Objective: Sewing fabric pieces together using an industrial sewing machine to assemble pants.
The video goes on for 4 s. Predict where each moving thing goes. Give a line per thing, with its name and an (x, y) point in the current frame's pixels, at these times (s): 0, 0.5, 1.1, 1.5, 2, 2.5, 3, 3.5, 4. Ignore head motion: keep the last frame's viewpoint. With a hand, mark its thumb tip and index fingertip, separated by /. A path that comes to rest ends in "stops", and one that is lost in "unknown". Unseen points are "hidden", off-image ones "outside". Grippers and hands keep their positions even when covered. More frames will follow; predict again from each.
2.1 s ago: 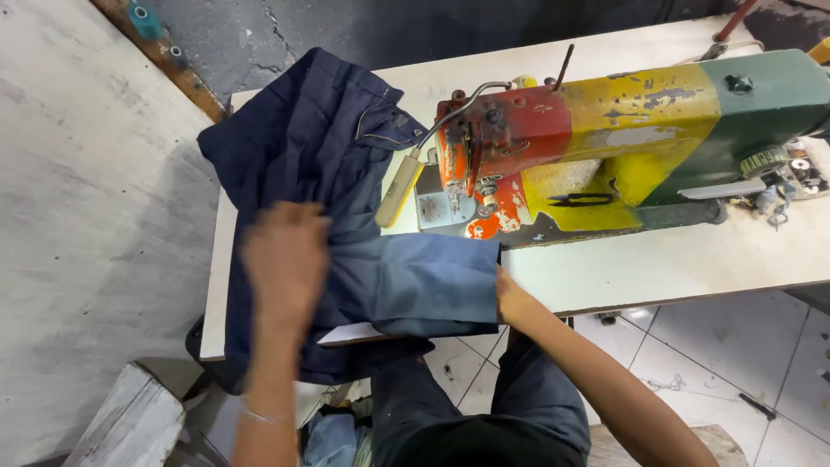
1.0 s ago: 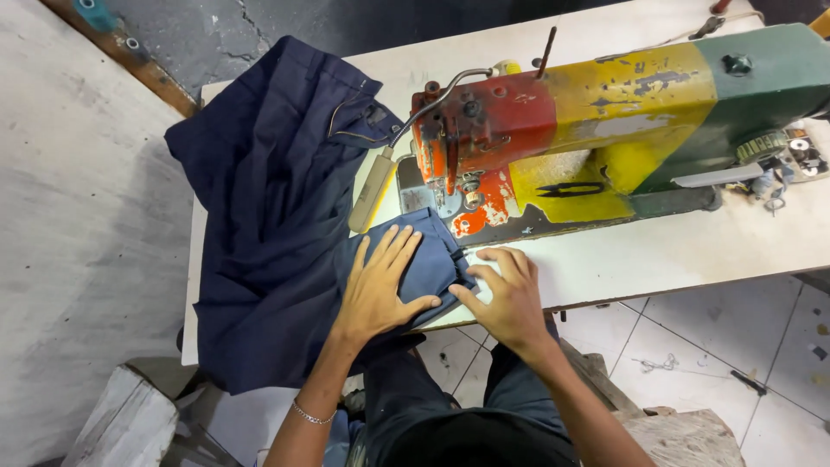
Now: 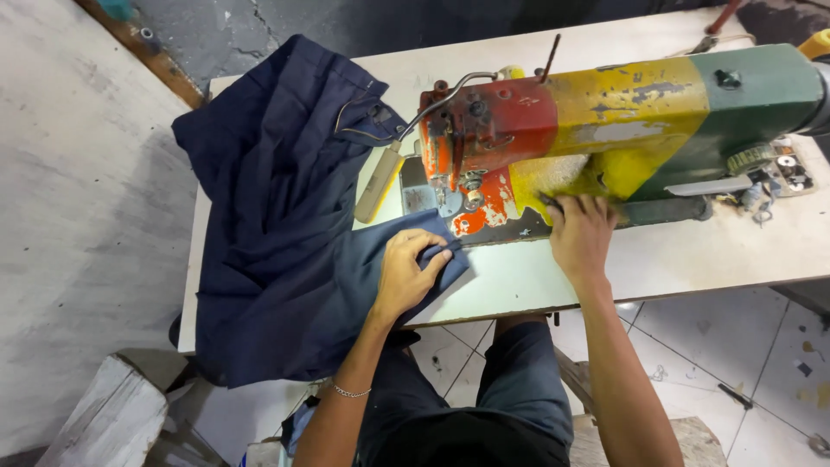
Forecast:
black thread snips: (560, 202) (473, 252) (466, 256) (473, 261) (704, 237) stops
left hand: (450, 254)/(445, 247) (443, 255)/(439, 249) (445, 265)/(445, 256) (446, 267)/(447, 261) (454, 277)/(453, 271) (455, 280)/(459, 269) (445, 287)/(434, 285) (441, 259)/(425, 250) (440, 254)/(440, 238)
right hand: (547, 211)/(553, 203) (456, 255)/(455, 249) (452, 260)/(452, 255) (457, 258)/(456, 259) (563, 235)/(567, 224) (607, 275)/(616, 279) (436, 310)/(453, 280) (441, 310)/(459, 288) (438, 303)/(453, 290)

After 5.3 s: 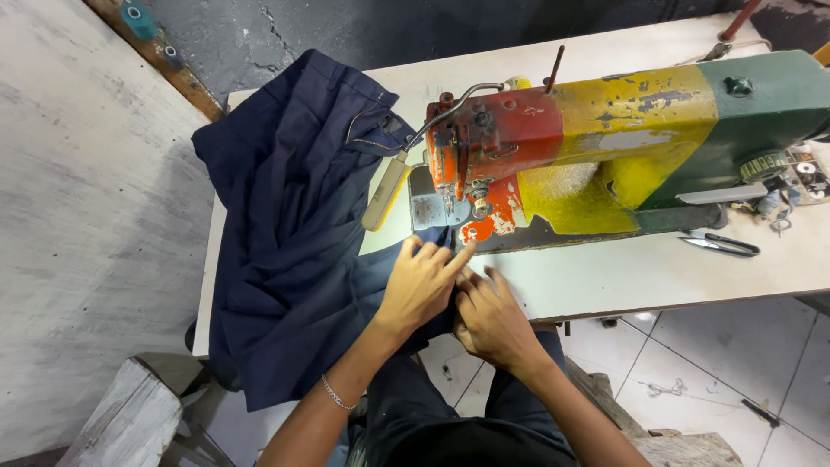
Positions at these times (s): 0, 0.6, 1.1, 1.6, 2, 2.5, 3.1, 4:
left hand: (456, 269)/(469, 250) (431, 272)/(439, 244) (430, 273)/(439, 241) (428, 274)/(436, 242) (432, 259)/(434, 245) (442, 248)/(441, 245) (446, 245)/(442, 242) (442, 247)/(428, 253)
right hand: (457, 312)/(462, 305) (461, 315)/(462, 309) (468, 312)/(457, 295) (462, 279)/(471, 274) (456, 288)/(471, 281) (457, 286)/(469, 282) (457, 291)/(467, 285) (456, 307)/(448, 295)

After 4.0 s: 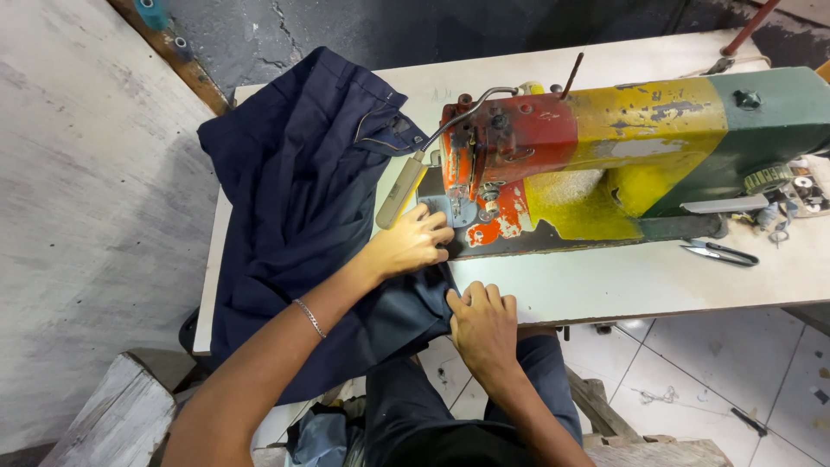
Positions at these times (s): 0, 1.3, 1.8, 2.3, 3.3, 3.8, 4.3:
navy blue pants: (306, 223) (309, 220) (296, 204) stops
left hand: (446, 250)/(433, 256) (435, 275)/(438, 247) (448, 217)/(451, 197) stops
right hand: (459, 311)/(451, 299) (440, 353)/(453, 299) (445, 279)/(460, 241) stops

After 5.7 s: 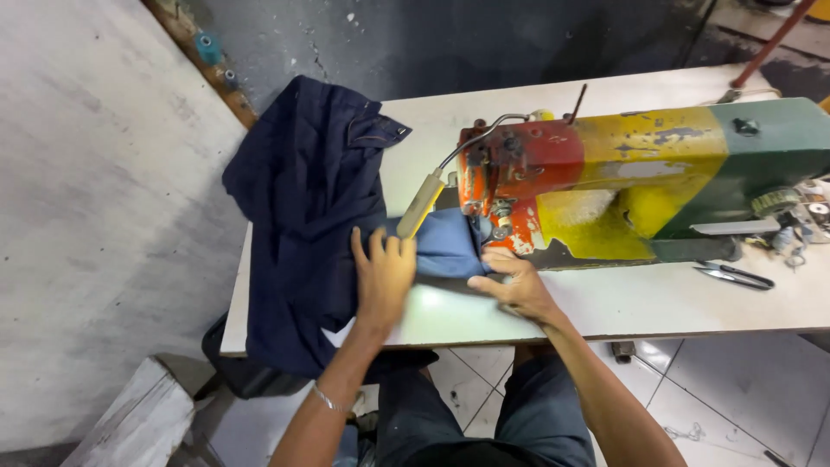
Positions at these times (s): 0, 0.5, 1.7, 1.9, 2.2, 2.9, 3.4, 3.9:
left hand: (409, 253)/(417, 246) (412, 286)/(432, 239) (450, 251)/(445, 247) (443, 243)/(439, 234) (448, 253)/(450, 227) (466, 281)/(455, 280) (471, 299)/(463, 283) (465, 297)/(460, 261)
right hand: (470, 286)/(474, 278) (460, 299)/(455, 255) (471, 265)/(467, 250) (470, 255)/(469, 245) (468, 257)/(467, 243) (470, 275)/(467, 270) (473, 296)/(469, 293) (470, 294)/(470, 285)

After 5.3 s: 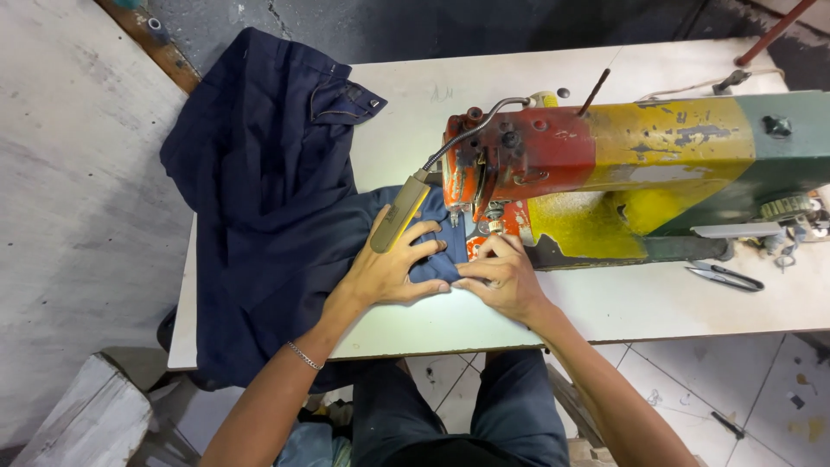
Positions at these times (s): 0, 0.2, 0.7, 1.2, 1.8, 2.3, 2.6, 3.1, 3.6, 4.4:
navy blue pants: (270, 211) (272, 208) (274, 225) (278, 225) (277, 227) stops
left hand: (447, 288)/(442, 251) (447, 272)/(442, 231) (460, 300)/(459, 298) (425, 220)/(428, 236) (440, 273)/(446, 265) (449, 273)/(447, 261) (445, 263)/(447, 245) (433, 245)/(443, 246) (450, 274)/(459, 249) (454, 273)/(440, 272)
right hand: (459, 280)/(459, 272) (460, 262)/(456, 254) (454, 269)/(447, 255) (452, 254)/(450, 238) (462, 263)/(456, 240) (462, 264)/(459, 248) (462, 257)/(467, 249) (453, 254)/(457, 242) (453, 258)/(453, 251) (450, 278)/(454, 269)

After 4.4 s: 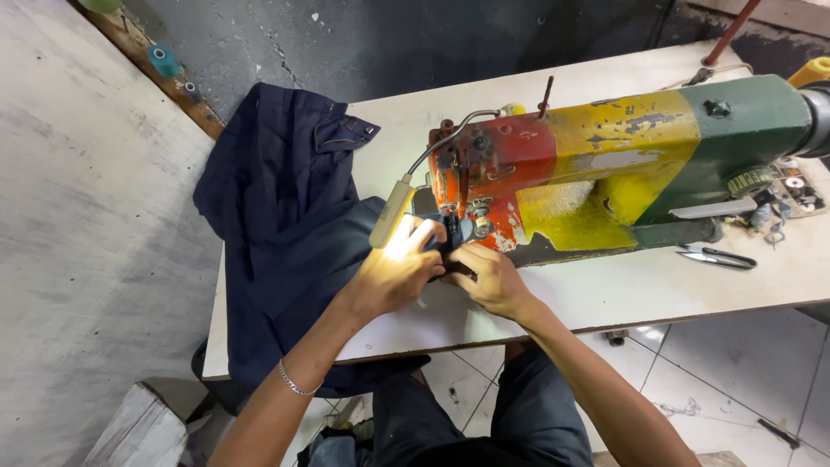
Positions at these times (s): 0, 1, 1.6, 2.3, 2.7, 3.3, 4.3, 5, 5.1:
left hand: (446, 263)/(434, 265) (429, 294)/(452, 258) (429, 275)/(449, 249) (452, 299)/(446, 289) (464, 304)/(445, 267) (463, 303)/(451, 255) (462, 295)/(446, 250) (456, 303)/(441, 279) (459, 315)/(451, 296)
right hand: (447, 274)/(450, 265) (457, 294)/(458, 289) (457, 278)/(457, 267) (458, 263)/(450, 258) (464, 289)/(463, 289) (463, 281)/(460, 277) (460, 285)/(456, 278) (456, 261)/(452, 257) (456, 261)/(452, 255)

